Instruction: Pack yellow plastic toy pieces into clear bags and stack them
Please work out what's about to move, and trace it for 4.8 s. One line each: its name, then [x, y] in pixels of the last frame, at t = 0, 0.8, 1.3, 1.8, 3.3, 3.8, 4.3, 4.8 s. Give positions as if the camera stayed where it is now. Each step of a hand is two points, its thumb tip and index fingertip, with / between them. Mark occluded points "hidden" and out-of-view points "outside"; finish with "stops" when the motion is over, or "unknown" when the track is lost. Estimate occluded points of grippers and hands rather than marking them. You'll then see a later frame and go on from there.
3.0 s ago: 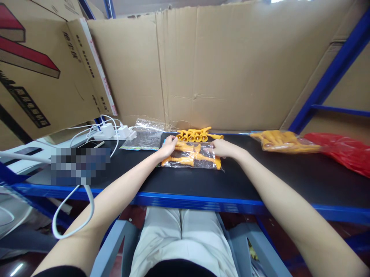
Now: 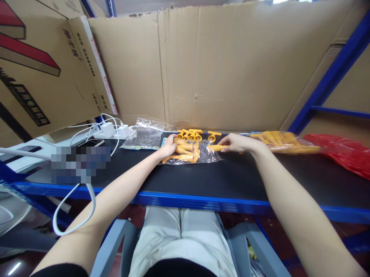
clear bag with colorful header: [191, 153] [191, 154] [192, 156] [190, 156] [192, 157] [193, 157] [202, 160] [210, 161]
yellow plastic toy piece: [217, 148] [208, 151] [198, 156] [197, 154] hidden hidden hidden hidden
left hand: [176, 146]/[179, 136] [177, 144]/[179, 136] [185, 146]/[182, 136] [187, 148]/[185, 148] [179, 138]/[180, 137] [180, 139]/[182, 143] [183, 142]/[183, 149] [187, 151]/[190, 152]
right hand: [222, 151]/[218, 149] [202, 153]/[199, 149] [201, 152]/[198, 149] [201, 150]/[204, 152] [200, 157]/[195, 154] [211, 136]/[212, 148] [218, 139]/[222, 143] [233, 138]/[242, 145]

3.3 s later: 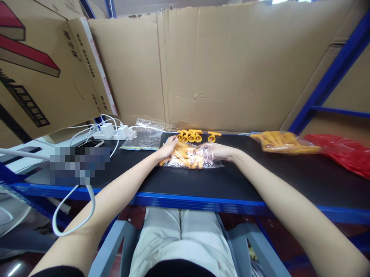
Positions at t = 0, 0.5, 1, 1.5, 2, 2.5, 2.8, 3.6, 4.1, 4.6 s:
clear bag with colorful header: [192, 157] [193, 158] [202, 160] [210, 161] [210, 162] [215, 154] [211, 155] [202, 163] [199, 161] [197, 161]
left hand: [178, 139]/[180, 137] [180, 139]/[182, 144] [183, 142]/[183, 149] [186, 151]/[190, 153] [189, 152]/[191, 154] [186, 145]/[189, 143] [190, 139]/[190, 139] [189, 138]/[186, 140] [187, 142]/[184, 137] [185, 141]/[183, 136]
right hand: [200, 157]/[195, 154] [210, 137]/[212, 148] [218, 139]/[222, 143] [233, 138]/[242, 146] [228, 144]/[232, 145] [230, 126]/[233, 130] [225, 129]/[227, 131] [210, 139]/[208, 138] [210, 140]/[209, 139] [207, 142]/[207, 140]

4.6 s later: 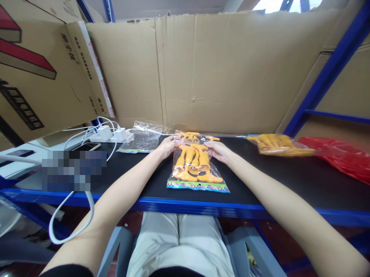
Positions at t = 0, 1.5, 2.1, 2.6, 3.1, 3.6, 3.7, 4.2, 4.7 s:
clear bag with colorful header: [195, 164] [187, 166] [187, 164] [187, 165] stops
left hand: [183, 144]/[181, 139] [186, 148]/[184, 143] [181, 143]/[181, 144] [177, 141]/[176, 142] [175, 146]/[176, 142] [171, 148]/[172, 147] [170, 148]/[172, 148] [170, 146]/[174, 147] [172, 144]/[175, 143]
right hand: [205, 145]/[205, 143] [200, 146]/[200, 144] [203, 146]/[203, 145] [203, 148]/[201, 146] [204, 148]/[199, 144] [206, 150]/[205, 151] [207, 148]/[206, 152] [191, 143]/[196, 143] [188, 151]/[187, 153]

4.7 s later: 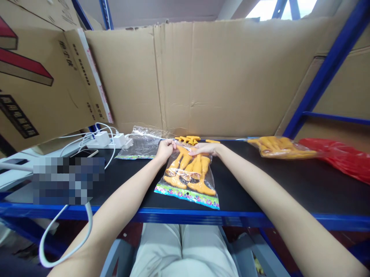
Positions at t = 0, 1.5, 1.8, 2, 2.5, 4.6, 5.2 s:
clear bag with colorful header: [190, 174] hidden [294, 146] [297, 147] hidden [294, 145] [294, 145]
clear bag with colorful header: [140, 145] [140, 145] [140, 145] [140, 145] [140, 145] [158, 143] [171, 143]
bunch of yellow plastic toy pieces: [187, 141] [187, 141] [187, 141] [187, 141] [187, 141] [203, 144] [227, 146]

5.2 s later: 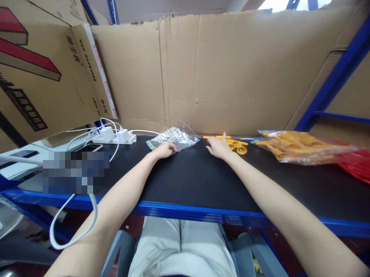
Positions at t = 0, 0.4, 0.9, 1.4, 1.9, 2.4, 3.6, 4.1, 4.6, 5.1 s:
clear bag with colorful header: [174, 139] [179, 142] [180, 143] [182, 145] [182, 144] [180, 144] [167, 145] [166, 145] [166, 144] [172, 145]
yellow plastic toy piece: hidden hidden hidden hidden [215, 142] [215, 142] [204, 136] [200, 147] [198, 148] [194, 150]
left hand: [171, 150]/[178, 152] [177, 152]/[179, 149] [177, 154]/[181, 148] [170, 151]/[174, 147] [175, 150]/[172, 146] [171, 148]/[172, 145] [166, 145]/[162, 145] [176, 146]/[174, 146] [186, 152]/[180, 153] [190, 154]/[191, 155]
right hand: [208, 145]/[208, 144] [197, 149]/[194, 152] [200, 148]/[198, 153] [199, 155]/[196, 157] [196, 153]/[197, 157] [215, 143]/[218, 144] [210, 133]/[213, 135] [207, 146]/[206, 147] [206, 151]/[206, 151] [196, 152]/[197, 151]

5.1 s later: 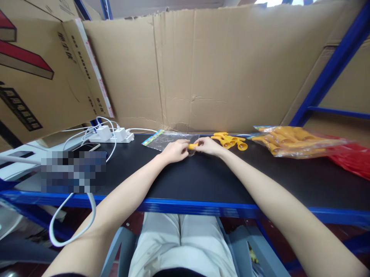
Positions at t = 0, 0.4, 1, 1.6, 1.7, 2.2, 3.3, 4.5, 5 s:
clear bag with colorful header: [169, 142] [175, 143] [182, 143] [188, 144] [188, 144] [187, 146] [188, 147] [176, 143] [176, 144]
yellow plastic toy piece: [191, 147] [186, 147] [188, 145] [186, 143] [186, 143] [182, 148] [178, 151] [170, 148] [171, 148]
left hand: [187, 151]/[188, 152] [156, 143]/[152, 137] [163, 145]/[167, 139] [171, 143]/[172, 135] [170, 142]/[172, 135] [168, 144]/[170, 138] [165, 143]/[168, 138] [169, 144]/[173, 141] [169, 143]/[172, 140]
right hand: [193, 149]/[194, 148] [194, 152]/[194, 149] [195, 151]/[196, 150] [195, 148]/[194, 146] [195, 147]/[194, 147] [196, 152]/[191, 149] [192, 154]/[187, 150] [218, 143]/[217, 142] [218, 147]/[216, 142]

